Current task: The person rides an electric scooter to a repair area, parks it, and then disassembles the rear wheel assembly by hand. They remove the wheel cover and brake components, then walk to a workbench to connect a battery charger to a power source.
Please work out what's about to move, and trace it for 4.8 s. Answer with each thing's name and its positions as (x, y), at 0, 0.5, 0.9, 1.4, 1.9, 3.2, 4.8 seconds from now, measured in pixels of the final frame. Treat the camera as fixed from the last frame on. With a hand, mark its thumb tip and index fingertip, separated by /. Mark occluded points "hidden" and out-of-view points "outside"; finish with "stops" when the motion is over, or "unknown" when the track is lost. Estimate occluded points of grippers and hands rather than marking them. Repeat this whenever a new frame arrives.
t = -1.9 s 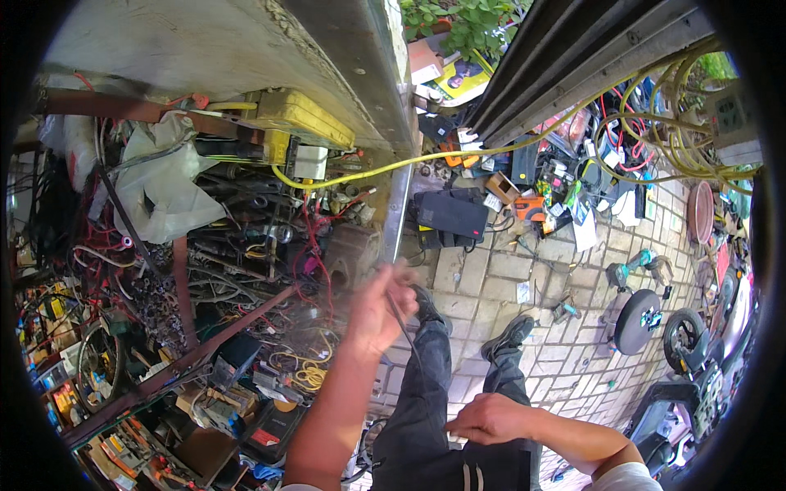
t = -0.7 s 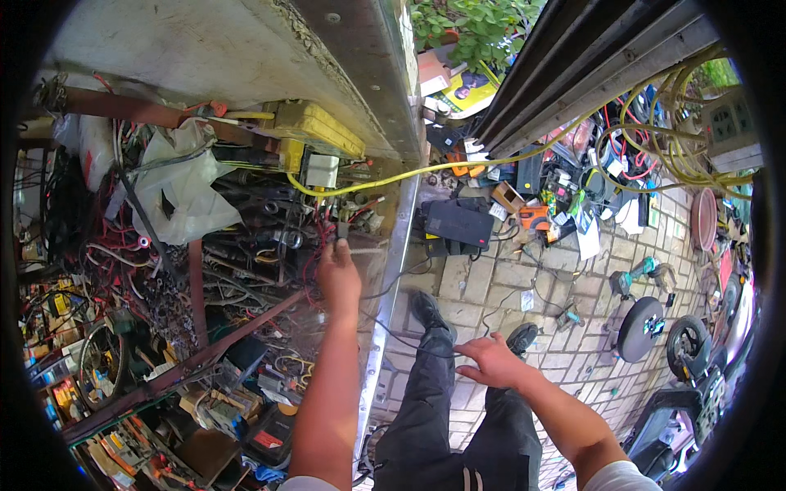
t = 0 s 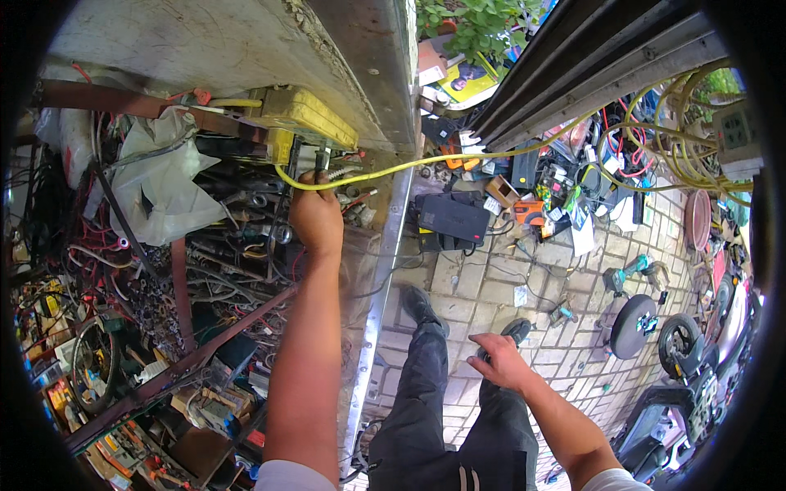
left hand: (323, 174)/(319, 177) (323, 167)/(320, 169) (311, 189)/(313, 182) (323, 178)/(327, 172) (374, 403)/(375, 394) outside unknown
right hand: (472, 361)/(473, 338) (473, 364)/(475, 342) (504, 401)/(510, 389) (545, 462)/(538, 464) (532, 481)/(531, 481) unknown

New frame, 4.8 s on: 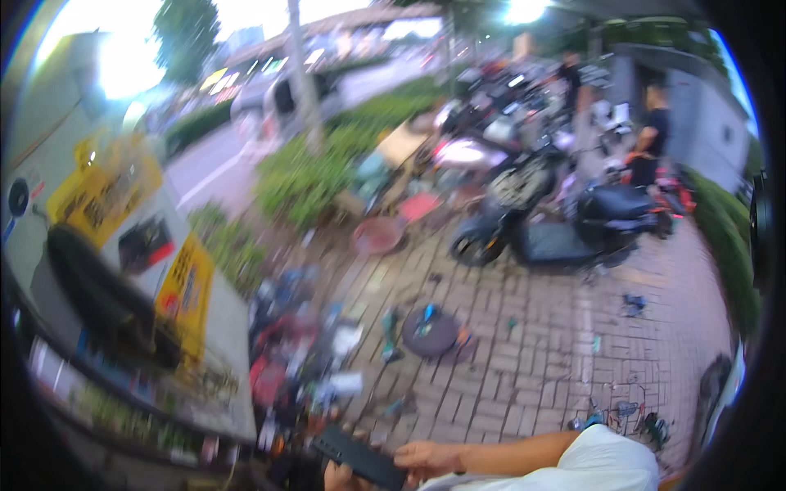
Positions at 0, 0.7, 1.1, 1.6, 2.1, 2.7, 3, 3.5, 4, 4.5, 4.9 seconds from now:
black smartphone: (360, 458) (340, 476) outside outside outside outside outside outside outside outside outside
left hand: (347, 463)/(349, 435) outside/(314, 467) outside/(316, 477) outside outside outside outside outside outside outside outside
right hand: (393, 465)/(395, 467) (383, 464)/outside (375, 481)/outside (377, 489)/outside outside outside outside outside outside outside outside

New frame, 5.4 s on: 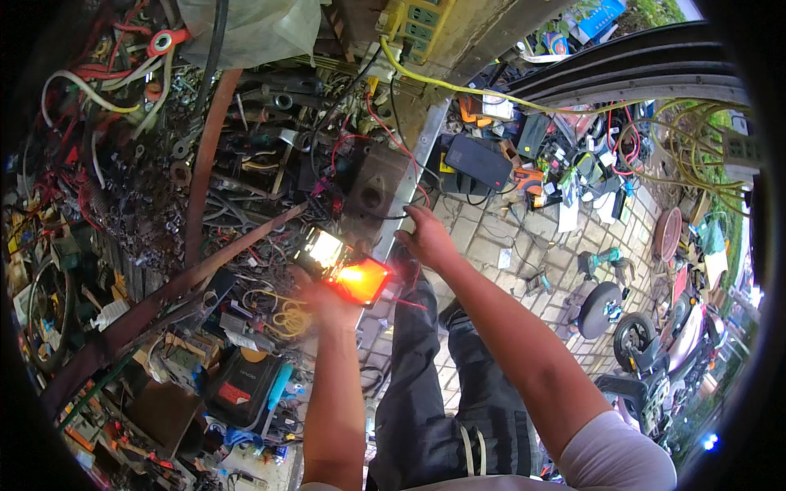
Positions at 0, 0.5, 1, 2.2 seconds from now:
black smartphone: (343, 266) (365, 212) (374, 194) (370, 190)
red charging cable: (424, 200) (427, 205) (422, 157) (443, 198)
left hand: (287, 265)/(327, 235) (317, 207)/(347, 189) (330, 195)/(354, 184) (378, 237)/(338, 204)
right hand: (401, 226)/(405, 221) (428, 158)/(437, 143) (401, 232)/(407, 174) (388, 209)/(384, 201)

